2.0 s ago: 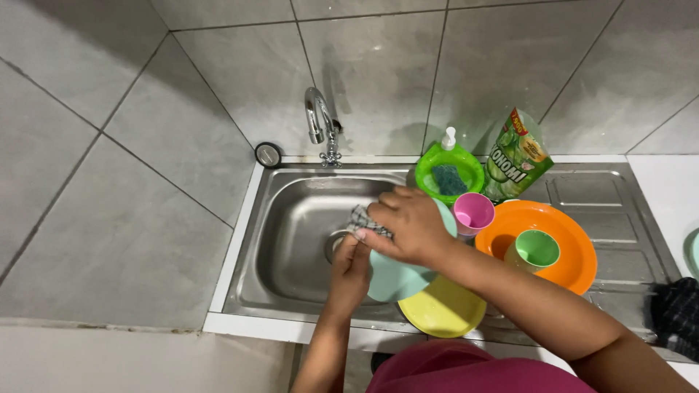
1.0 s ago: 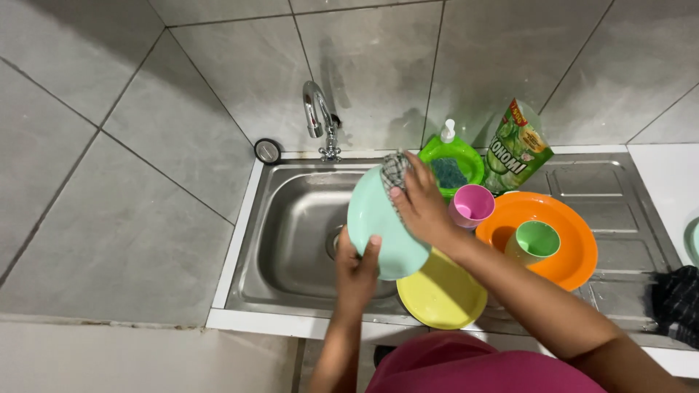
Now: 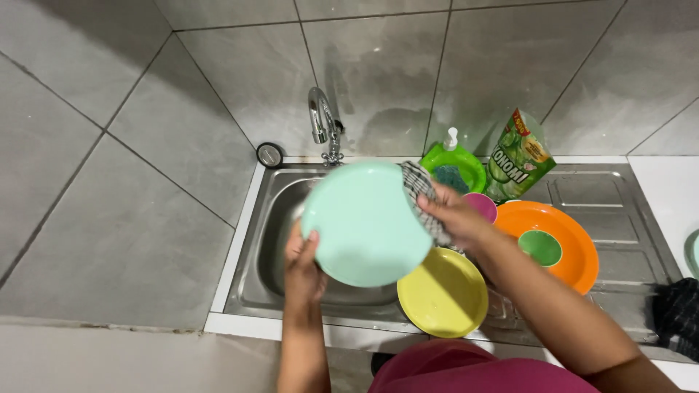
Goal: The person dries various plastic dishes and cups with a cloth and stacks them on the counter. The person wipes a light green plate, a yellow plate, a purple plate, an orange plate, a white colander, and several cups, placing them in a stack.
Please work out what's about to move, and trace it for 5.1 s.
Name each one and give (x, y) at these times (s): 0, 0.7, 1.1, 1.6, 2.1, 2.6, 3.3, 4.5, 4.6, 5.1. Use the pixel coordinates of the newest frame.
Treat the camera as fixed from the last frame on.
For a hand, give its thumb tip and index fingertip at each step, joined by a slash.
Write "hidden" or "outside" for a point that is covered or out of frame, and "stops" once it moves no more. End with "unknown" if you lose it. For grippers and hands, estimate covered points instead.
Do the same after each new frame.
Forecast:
light green plastic plate: (367, 225) (354, 216) (387, 230) (391, 230) (348, 210) (420, 268) (512, 210) outside stops
gray checkered cloth: (424, 201) (364, 259) (377, 231) (378, 213) (393, 199) (411, 211) (538, 261) outside outside (588, 258)
left hand: (316, 231)/(320, 209) (316, 229)/(323, 217) (362, 263)/(342, 223) (360, 259)/(347, 214) (337, 256)/(304, 211) (385, 283)/(391, 225) (536, 249)/(513, 197) (518, 240)/(520, 233) (472, 234)/(469, 230) (397, 277)/(392, 273)
right hand: (419, 200)/(409, 192) (386, 261)/(373, 250) (359, 236)/(352, 199) (361, 217)/(358, 176) (385, 192)/(386, 179) (420, 217)/(412, 195) (543, 244)/(548, 230) outside outside (599, 251)/(597, 241)

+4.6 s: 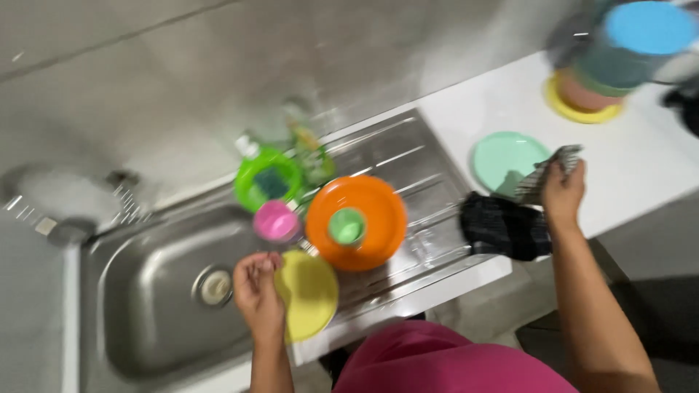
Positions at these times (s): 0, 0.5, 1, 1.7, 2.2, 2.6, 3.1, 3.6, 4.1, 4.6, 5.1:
yellow plastic plate: (299, 295) (309, 296) (287, 298) (120, 300) (189, 288) (176, 322) (194, 324) (178, 313) (184, 312) (134, 304) (140, 322)
gray checkered cloth: (548, 174) (378, 235) (343, 255) (273, 284) (159, 266) (188, 267) (169, 268) (160, 252) (174, 251) (214, 308) (217, 307)
left hand: (267, 263)/(265, 258) (267, 304)/(262, 301) (247, 289)/(248, 281) (119, 336)/(104, 320) (146, 320)/(154, 304) (115, 350)/(142, 320) (142, 347)/(155, 314) (115, 330)/(142, 296) (120, 325)/(149, 292) (73, 331)/(106, 299) (78, 357)/(111, 319)
right hand: (555, 164)/(559, 160) (382, 226)/(379, 216) (345, 248)/(342, 233) (271, 283)/(265, 260) (158, 294)/(138, 262) (196, 294)/(176, 262) (173, 286)/(159, 250) (165, 286)/(145, 247) (172, 289)/(153, 248) (216, 331)/(200, 316) (221, 321)/(208, 299)

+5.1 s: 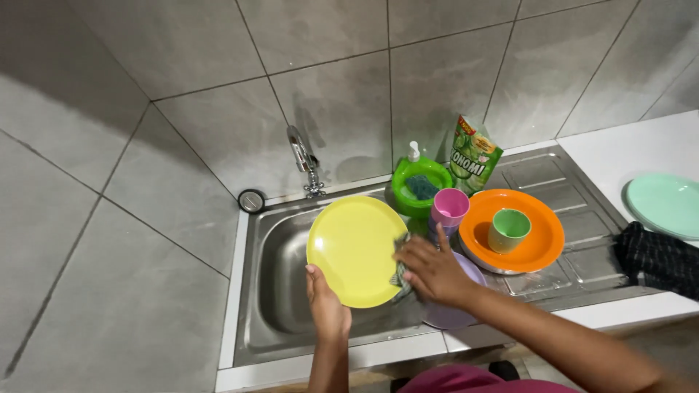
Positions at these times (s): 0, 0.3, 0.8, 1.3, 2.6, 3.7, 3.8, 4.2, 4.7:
yellow plastic plate: (358, 251) (362, 252) (428, 296) (395, 260) (387, 243) (376, 258) (390, 268) (399, 261) (409, 260)
gray checkered cloth: (404, 262) (406, 248) (420, 286) (442, 258) (396, 264) (433, 269) (444, 257) (408, 214) (412, 230)
left hand: (307, 267)/(324, 249) (311, 271)/(327, 253) (380, 290)/(387, 282) (379, 298)/(360, 268) (367, 270)/(362, 254) (324, 267)/(319, 253) (330, 269)/(332, 251) (368, 270)/(375, 261) (366, 263)/(378, 251)
right hand: (406, 275)/(397, 253) (393, 244)/(385, 211) (387, 268)/(378, 243) (425, 223)/(429, 215) (405, 283)/(379, 260) (426, 264)/(422, 254) (429, 230)/(420, 235) (401, 247)/(405, 200) (393, 242)/(396, 207)

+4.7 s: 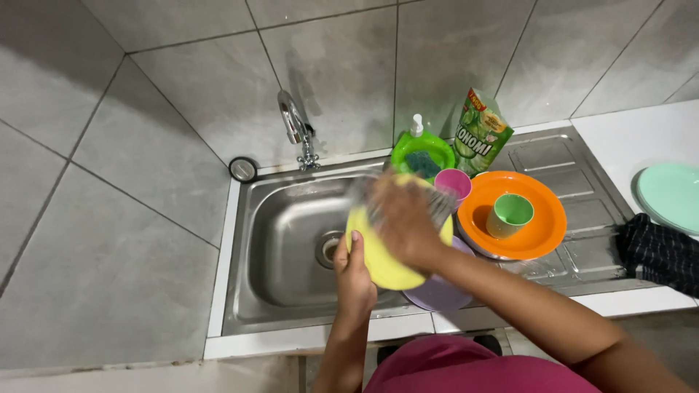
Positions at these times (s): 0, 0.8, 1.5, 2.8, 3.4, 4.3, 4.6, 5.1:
yellow plastic plate: (398, 233) (369, 209) (382, 223) (437, 250) (511, 222) (688, 181) (677, 187) (677, 187)
purple plastic plate: (440, 278) (440, 278) (440, 278) (440, 278) (440, 278) (440, 278) (440, 278) (433, 263)
gray checkered cloth: (402, 202) (389, 233) (420, 209) (441, 219) (587, 208) (697, 196) (673, 186) (631, 160)
left hand: (353, 233)/(366, 222) (315, 229)/(336, 207) (324, 228)/(351, 212) (425, 267)/(428, 259) (500, 244)/(504, 225) (527, 218)/(526, 212) (460, 225)/(459, 224) (404, 258)/(393, 252)
right hand: (381, 213)/(387, 177) (400, 256)/(384, 233) (429, 218)/(422, 187) (428, 231)/(414, 211) (570, 222)/(599, 193) (677, 203)/(676, 190) (674, 191)/(681, 179) (649, 148)/(644, 135)

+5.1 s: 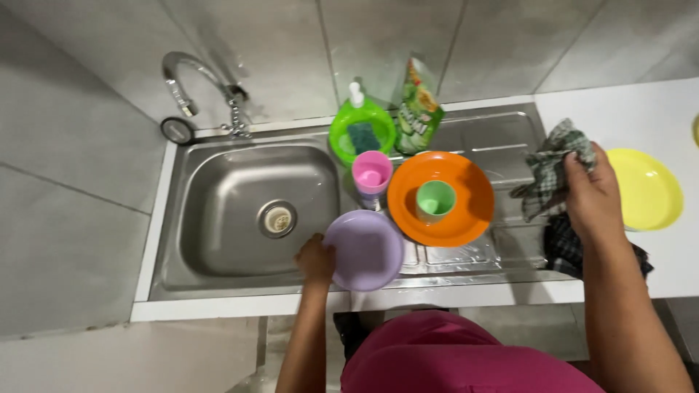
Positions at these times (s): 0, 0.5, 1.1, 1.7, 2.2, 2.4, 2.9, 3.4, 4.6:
purple plastic plate: (363, 250) (277, 224) (236, 200) (249, 198) (249, 205) (245, 215) (261, 209) (246, 212) (235, 205)
gray checkered cloth: (553, 169) (464, 187) (284, 188) (242, 226) (234, 229) (274, 194) (266, 196) (256, 205) (272, 237)
left hand: (331, 245)/(322, 237) (254, 221)/(250, 215) (211, 210)/(213, 206) (197, 218)/(222, 201) (200, 230)/(209, 217) (194, 235)/(208, 216) (221, 228)/(225, 208) (206, 236)/(215, 212) (165, 222)/(193, 202)
right hand: (571, 159)/(572, 142) (482, 173)/(478, 152) (279, 186)/(286, 165) (241, 234)/(218, 204) (244, 246)/(219, 213) (264, 204)/(246, 168) (254, 201)/(241, 164) (249, 207)/(246, 167) (280, 262)/(257, 249)

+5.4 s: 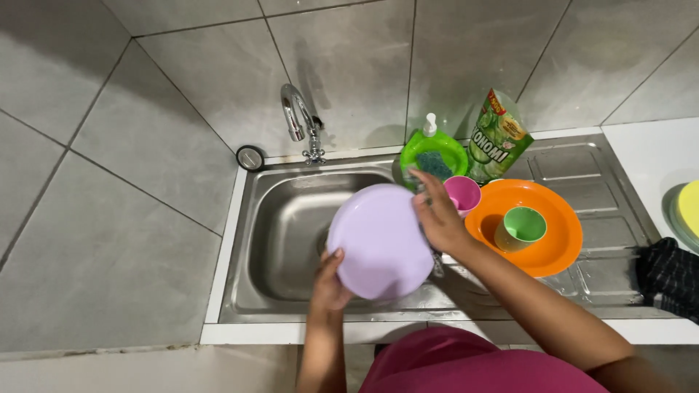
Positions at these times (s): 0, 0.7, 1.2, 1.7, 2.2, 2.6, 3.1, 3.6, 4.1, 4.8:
purple plastic plate: (381, 241) (392, 259) (363, 217) (395, 223) (514, 298) (614, 279) outside outside stops
gray checkered cloth: (426, 218) (399, 210) (385, 236) (417, 217) (544, 281) (649, 308) outside outside outside (681, 203)
left hand: (340, 251)/(357, 237) (363, 250)/(369, 234) (341, 242)/(343, 227) (348, 238)/(360, 221) (477, 278)/(490, 269) (563, 269)/(571, 252) (695, 218)/(684, 201) (651, 215)/(651, 211) (664, 222)/(655, 208) outside
right hand: (414, 197)/(413, 174) (368, 238)/(349, 223) (364, 274)/(355, 237) (395, 262)/(392, 221) (544, 250)/(546, 235) (676, 265)/(664, 256) outside outside outside (653, 224)/(646, 195)

